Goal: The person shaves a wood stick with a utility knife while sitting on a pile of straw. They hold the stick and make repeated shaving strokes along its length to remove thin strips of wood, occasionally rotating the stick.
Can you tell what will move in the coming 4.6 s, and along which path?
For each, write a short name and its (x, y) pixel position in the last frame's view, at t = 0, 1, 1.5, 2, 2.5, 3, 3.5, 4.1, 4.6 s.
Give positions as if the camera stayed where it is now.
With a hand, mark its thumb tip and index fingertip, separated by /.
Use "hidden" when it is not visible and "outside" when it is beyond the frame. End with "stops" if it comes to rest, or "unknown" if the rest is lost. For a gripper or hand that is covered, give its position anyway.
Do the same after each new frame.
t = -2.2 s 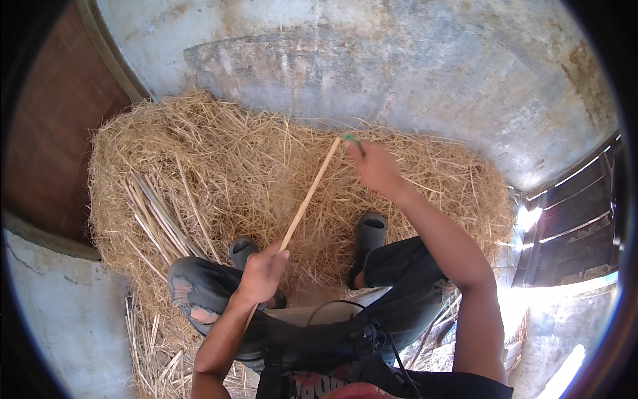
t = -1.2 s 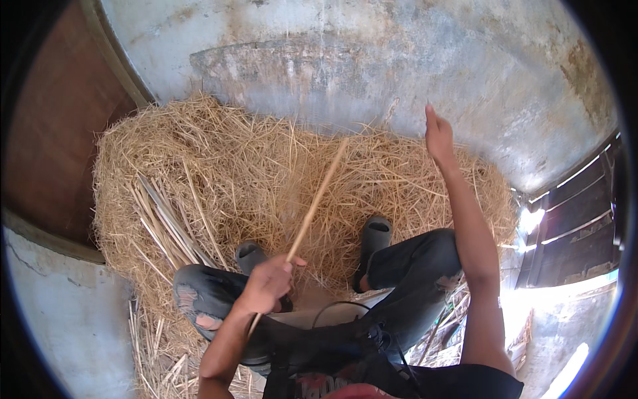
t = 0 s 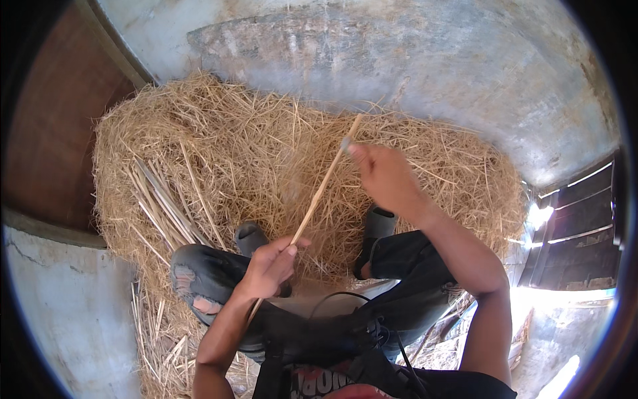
long thin wooden stick: (307, 218) (301, 212) (298, 210) (302, 207) (285, 207) (265, 210) (282, 218) (305, 217) (328, 208)
green utility knife: (348, 147) (337, 149) (309, 210) (336, 180) (325, 232) (411, 234) (408, 128) (334, 186) (386, 137)
left hand: (293, 248)/(307, 243) (288, 244)/(301, 238) (286, 243)/(300, 237) (293, 240)/(301, 228) (279, 229)/(287, 219) (265, 221)/(272, 211) (284, 229)/(284, 208) (303, 242)/(302, 215) (310, 262)/(313, 232)
right hand: (348, 153)/(361, 177) (334, 152)/(336, 162) (309, 203)/(328, 219) (314, 194)/(327, 196) (321, 257)/(331, 248) (428, 268)/(424, 260) (386, 129)/(394, 126) (310, 202)/(319, 200) (365, 127)/(369, 140)

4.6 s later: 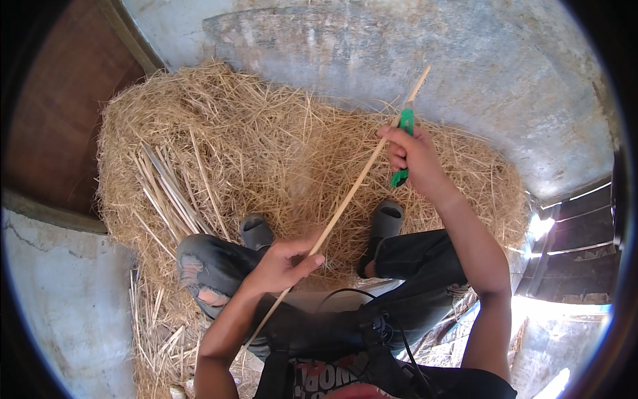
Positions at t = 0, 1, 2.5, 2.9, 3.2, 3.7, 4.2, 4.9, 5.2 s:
long thin wooden stick: (344, 204) (338, 193) (324, 184) (332, 188) (330, 186) (325, 187) (325, 179) (328, 182) (331, 184)
green utility knife: (405, 138) (377, 154) (368, 141) (359, 148) (354, 155) (336, 179) (371, 133) (350, 155) (365, 134)
left hand: (321, 258)/(326, 228) (311, 248)/(314, 227) (302, 237)/(303, 211) (309, 242)/(311, 215) (305, 241)/(309, 215) (296, 234)/(305, 216) (300, 235)/(305, 215) (305, 235)/(311, 212) (307, 233)/(313, 212)
right hand: (385, 126)/(388, 139) (370, 156)/(384, 179) (371, 137)/(377, 157) (365, 143)/(377, 166) (359, 148)/(368, 168) (333, 184)/(341, 194) (375, 127)/(380, 153) (357, 143)/(371, 169) (364, 134)/(373, 160)

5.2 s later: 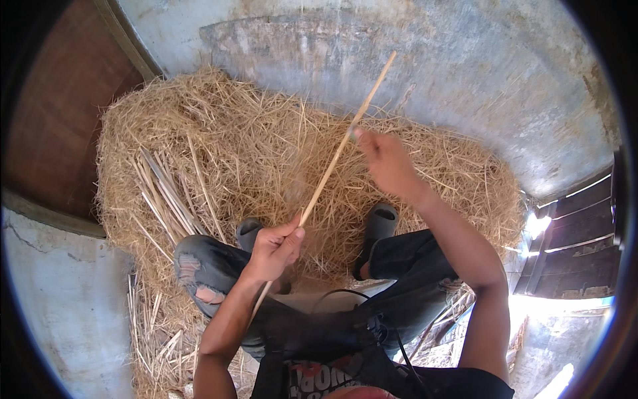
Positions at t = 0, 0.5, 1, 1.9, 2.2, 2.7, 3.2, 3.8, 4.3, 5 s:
long thin wooden stick: (322, 185) (316, 181) (323, 187) (311, 191) (312, 186) (322, 184) (305, 181) (339, 177) stops
green utility knife: (354, 135) (356, 137) (345, 156) (323, 175) (326, 173) (350, 157) (323, 235) (381, 138) (379, 119) (375, 117)
left hand: (300, 232)/(306, 212) (296, 232)/(298, 206) (305, 241)/(304, 214) (300, 238)/(298, 215) (300, 237)/(299, 212) (306, 236)/(303, 209) (293, 227)/(288, 202) (308, 245)/(313, 216) (304, 247)/(306, 223) (301, 242)/(304, 221)
right hand: (352, 135)/(363, 161) (355, 133)/(366, 164) (350, 148)/(366, 171) (331, 164)/(345, 186) (330, 161)/(346, 186) (328, 166)/(356, 189) (323, 251)/(336, 241) (356, 126)/(359, 141) (380, 121)/(394, 147) (369, 121)/(386, 152)

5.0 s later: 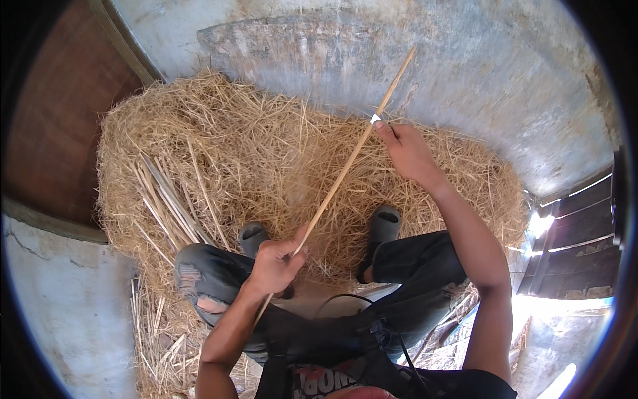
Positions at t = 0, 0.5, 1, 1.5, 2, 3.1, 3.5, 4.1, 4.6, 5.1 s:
long thin wooden stick: (339, 181) (336, 179) (328, 176) (333, 183) (339, 177) (316, 183) (332, 186) (320, 184) (324, 184) (329, 189)
green utility knife: (377, 122) (367, 130) (335, 163) (344, 163) (371, 121) (320, 240) (343, 177) (324, 211) (346, 145) (356, 145)
left hand: (304, 250)/(306, 229) (302, 251)/(304, 225) (297, 250)/(299, 226) (301, 251)/(305, 232) (302, 251)/(304, 226) (290, 248)/(292, 223) (301, 249)/(304, 223) (295, 245)/(296, 217) (299, 248)/(300, 224) (302, 252)/(304, 230)
right hand: (371, 126)/(388, 157) (368, 126)/(388, 158) (332, 169)/(361, 195) (349, 156)/(372, 179) (367, 127)/(387, 161) (322, 227)/(359, 239) (327, 188)/(350, 200) (322, 223)/(334, 220) (347, 144)/(367, 166) (357, 144)/(377, 169)

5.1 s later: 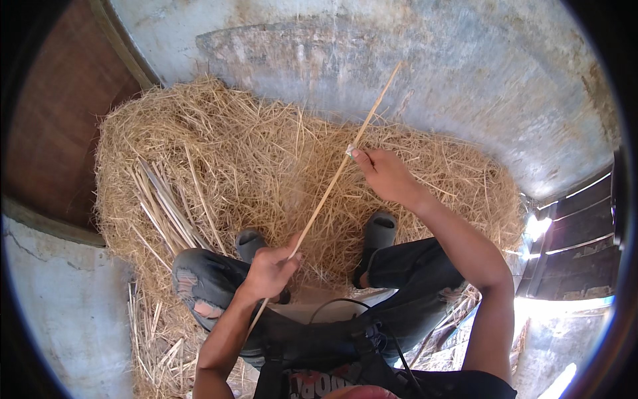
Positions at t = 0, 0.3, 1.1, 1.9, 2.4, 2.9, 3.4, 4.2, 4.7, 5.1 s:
long thin wooden stick: (325, 196) (323, 195) (292, 179) (319, 179) (294, 182) (321, 179) (319, 182) (317, 180) (308, 178) (287, 175)
green utility knife: (352, 152) (340, 164) (306, 223) (332, 216) (333, 177) (342, 152) (340, 146) (326, 169) (336, 180) (316, 256)
left hand: (299, 258)/(300, 235) (297, 257)/(296, 238) (284, 234)/(282, 213) (293, 240)/(292, 216) (287, 230)/(284, 212) (303, 240)/(300, 218) (300, 240)/(298, 220) (300, 238)/(297, 219) (291, 235)/(289, 213) (280, 220)/(277, 202)
right hand: (353, 151)/(373, 175) (345, 164)/(362, 186) (312, 221)/(334, 233) (324, 230)/(330, 226) (333, 177)/(349, 196) (343, 152)/(361, 178) (339, 150)/(355, 177) (324, 177)/(346, 199) (315, 189)/(339, 210) (314, 265)/(315, 255)

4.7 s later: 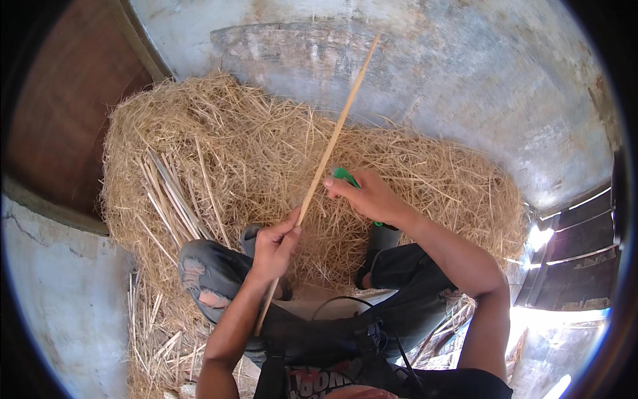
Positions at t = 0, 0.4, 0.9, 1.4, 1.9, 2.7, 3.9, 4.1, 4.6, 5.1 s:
long thin wooden stick: (318, 176) (298, 172) (232, 124) (267, 211) (296, 186) (305, 183) (267, 235) (306, 229) (326, 194) (318, 236)
green utility knife: (346, 179) (323, 253) (312, 230) (380, 173) (395, 142) (316, 203) (440, 121) (399, 140) (363, 167) (375, 167)
left hand: (299, 231)/(298, 209) (289, 216)/(286, 197) (257, 167)/(272, 150) (228, 237)/(210, 211) (280, 243)/(288, 227) (291, 230)/(298, 208) (242, 317)/(253, 299) (277, 302)/(285, 281) outside/(237, 362) outside
right hand: (326, 186)/(348, 208) (320, 261)/(322, 252) (301, 239)/(294, 213) (381, 167)/(362, 165) (384, 150)/(387, 131) (310, 214)/(330, 209) (420, 115)/(420, 126) (365, 146)/(368, 136) (335, 170)/(342, 167) (341, 173)/(353, 167)

